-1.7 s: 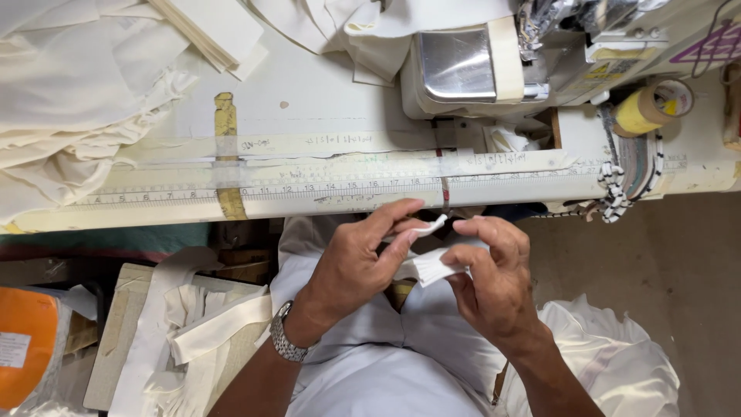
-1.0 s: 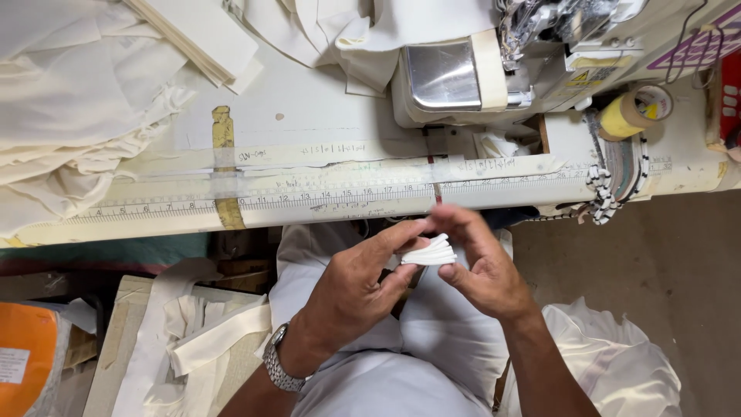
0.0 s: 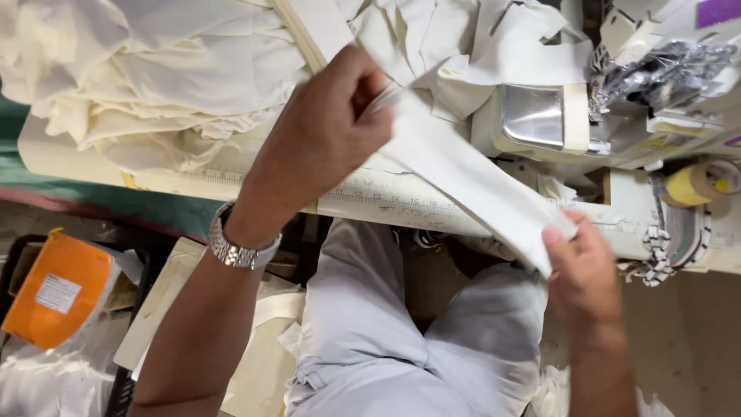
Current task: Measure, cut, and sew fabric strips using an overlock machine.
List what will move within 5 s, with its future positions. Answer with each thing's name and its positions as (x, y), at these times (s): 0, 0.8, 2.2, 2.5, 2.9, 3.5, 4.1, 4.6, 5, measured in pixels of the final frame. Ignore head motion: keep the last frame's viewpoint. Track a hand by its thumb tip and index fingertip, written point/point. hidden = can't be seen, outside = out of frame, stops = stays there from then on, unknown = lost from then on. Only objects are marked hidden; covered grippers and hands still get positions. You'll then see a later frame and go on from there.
stack of white fabric strips: (469, 180) (427, 175) (423, 172) (422, 170) (419, 172) (412, 183) (407, 176) (397, 173) (403, 182)
black-handled scissors: hidden hidden hidden hidden hidden hidden outside (651, 244) (500, 309)
left hand: (392, 117)/(370, 105) (342, 157)/(337, 127) (335, 162)/(334, 132) (335, 164)/(333, 133) (338, 160)/(332, 129) (325, 165)/(323, 138) (350, 182)/(350, 158) (449, 193)/(444, 182) (455, 194)/(454, 188)
right hand: (554, 237)/(552, 210) (513, 175)/(521, 186) (500, 192)/(514, 176) (512, 175)/(522, 172) (503, 200)/(504, 183) (503, 210)/(499, 189) outside unknown

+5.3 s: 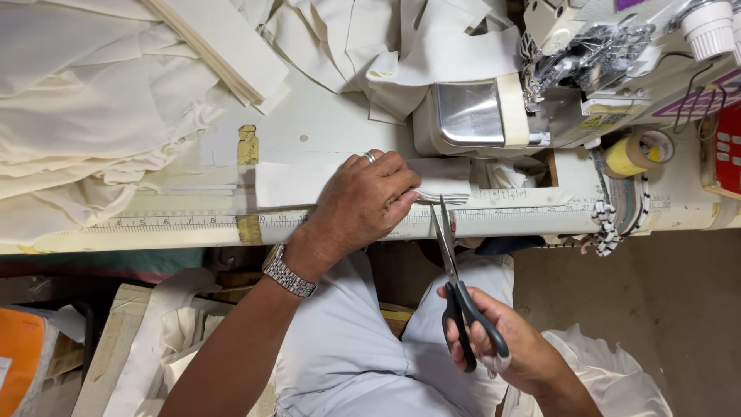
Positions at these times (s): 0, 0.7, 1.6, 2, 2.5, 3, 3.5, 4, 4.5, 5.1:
stack of white fabric strips: (359, 182) (358, 185) (360, 188) (361, 189) (356, 183) (361, 189) (350, 198) (383, 187) stops
black-handled scissors: (455, 284) (449, 278) (441, 251) (434, 247) (603, 308) outside stops
white fabric strip: hidden hidden hidden hidden hidden hidden hidden (405, 142) (536, 130) (470, 68)
left hand: (413, 192)/(412, 185) (413, 188)/(414, 181) (418, 198)/(425, 189) (425, 215)/(431, 205) (426, 215)/(428, 197) (264, 176)/(246, 163) (259, 183)/(261, 183) (294, 85)/(287, 65) (523, 134)/(536, 117) (373, 122)/(374, 89)
right hand: (471, 327)/(440, 295) (463, 318)/(436, 285) (454, 290)/(422, 268) (430, 281)/(417, 257) (600, 326)/(613, 288) (630, 216)/(630, 205) (421, 204)/(427, 191) (517, 191)/(519, 181) (589, 131)/(603, 110) (577, 158)/(597, 153)

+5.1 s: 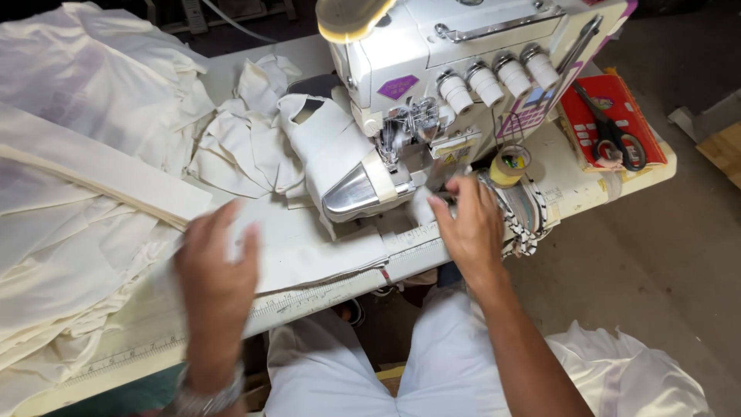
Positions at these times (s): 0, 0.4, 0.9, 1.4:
white fabric strip: hidden hidden (290, 284) (398, 187)
left hand: (259, 227)/(250, 205) (210, 293)/(201, 291) (259, 319)/(258, 317) (355, 196)/(368, 177)
right hand: (435, 194)/(447, 185) (349, 257)/(349, 250) (347, 265)/(334, 241) (419, 186)/(427, 167)

